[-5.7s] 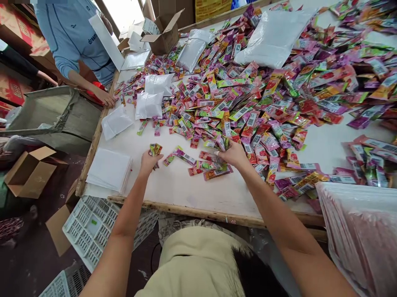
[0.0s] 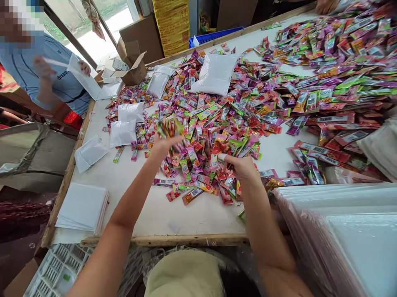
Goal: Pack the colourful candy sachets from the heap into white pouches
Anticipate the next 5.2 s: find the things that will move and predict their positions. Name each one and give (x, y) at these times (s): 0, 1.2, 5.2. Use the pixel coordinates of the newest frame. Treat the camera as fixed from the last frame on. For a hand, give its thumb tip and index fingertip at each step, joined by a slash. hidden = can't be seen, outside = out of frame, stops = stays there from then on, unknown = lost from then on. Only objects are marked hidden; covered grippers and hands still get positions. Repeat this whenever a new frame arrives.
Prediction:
white bubble pouch: (83, 206) (83, 206) (149, 197)
bunch of colourful candy sachets: (170, 132) (162, 217) (210, 208)
left hand: (184, 138)/(178, 130) (173, 222)/(165, 216) (163, 216)/(165, 207)

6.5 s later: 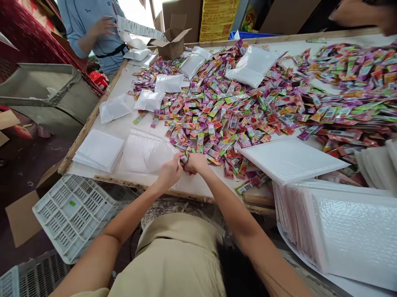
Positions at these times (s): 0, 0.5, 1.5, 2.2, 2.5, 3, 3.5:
white bubble pouch: (149, 153) (151, 147) (174, 124) (162, 149) (164, 148) (170, 150) (165, 151)
bunch of colourful candy sachets: (184, 160) (183, 162) (182, 167) (179, 176) (178, 179) (183, 171) (181, 173)
left hand: (178, 164)/(181, 154) (179, 156)/(184, 146) (172, 171)/(175, 170) (182, 171)/(179, 167) (180, 170)/(177, 166) (177, 168)/(178, 170) (177, 177)/(175, 177)
right hand: (183, 169)/(188, 167) (183, 169)/(181, 166) (183, 163)/(186, 164) (174, 186)/(173, 171) (173, 180)/(176, 168) (175, 178)/(179, 163) (177, 179)/(179, 167)

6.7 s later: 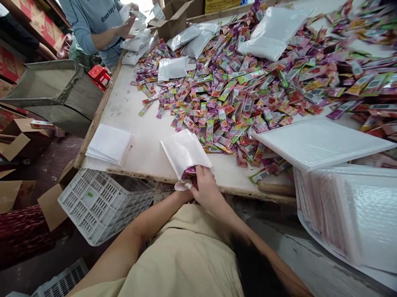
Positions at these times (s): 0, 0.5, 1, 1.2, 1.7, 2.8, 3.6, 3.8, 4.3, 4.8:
white bubble pouch: (185, 153) (187, 152) (188, 150) (194, 148) (192, 148) (183, 136) (180, 141) (175, 136) (138, 81) (138, 81)
thin adhesive backing strip: hidden hidden hidden (225, 169) (213, 196) hidden hidden hidden hidden hidden

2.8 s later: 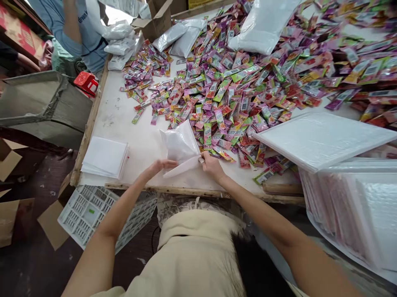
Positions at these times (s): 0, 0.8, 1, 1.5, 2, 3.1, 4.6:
white bubble pouch: (182, 148) (178, 153) (173, 151) (125, 96) (125, 96) (125, 96) hidden
bunch of colourful candy sachets: hidden hidden hidden hidden hidden (205, 147) (211, 155)
bunch of colourful candy sachets: hidden hidden hidden hidden hidden (238, 149) (229, 135)
left hand: (165, 162)/(179, 164) (173, 161)/(173, 162) (163, 154)/(165, 154) (146, 118)/(143, 116) (208, 147)/(211, 142) (212, 152)/(205, 152) (213, 165)/(213, 154)
right hand: (202, 160)/(199, 158) (194, 153)/(195, 152) (190, 150)/(187, 149) (218, 161)/(217, 158) (237, 153)/(235, 143) (231, 151)/(234, 150) (233, 141)/(228, 135)

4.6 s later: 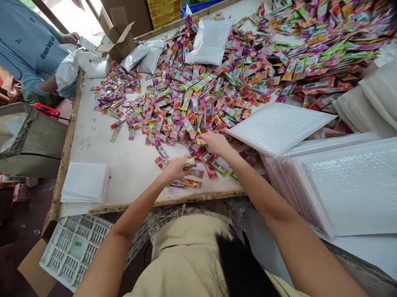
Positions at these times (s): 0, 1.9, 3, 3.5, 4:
bunch of colourful candy sachets: (188, 163) (157, 161) (153, 167) (160, 169) (167, 164)
bunch of colourful candy sachets: (201, 141) (206, 158) (218, 165) (211, 173) (188, 172)
left hand: (191, 172)/(190, 162) (163, 166)/(157, 167) (159, 172)/(156, 171) (165, 175)/(159, 169) (166, 168)/(166, 157)
right hand: (206, 146)/(201, 142) (213, 163)/(209, 160) (216, 176)/(216, 173) (211, 184)/(215, 179) (195, 176)/(190, 172)

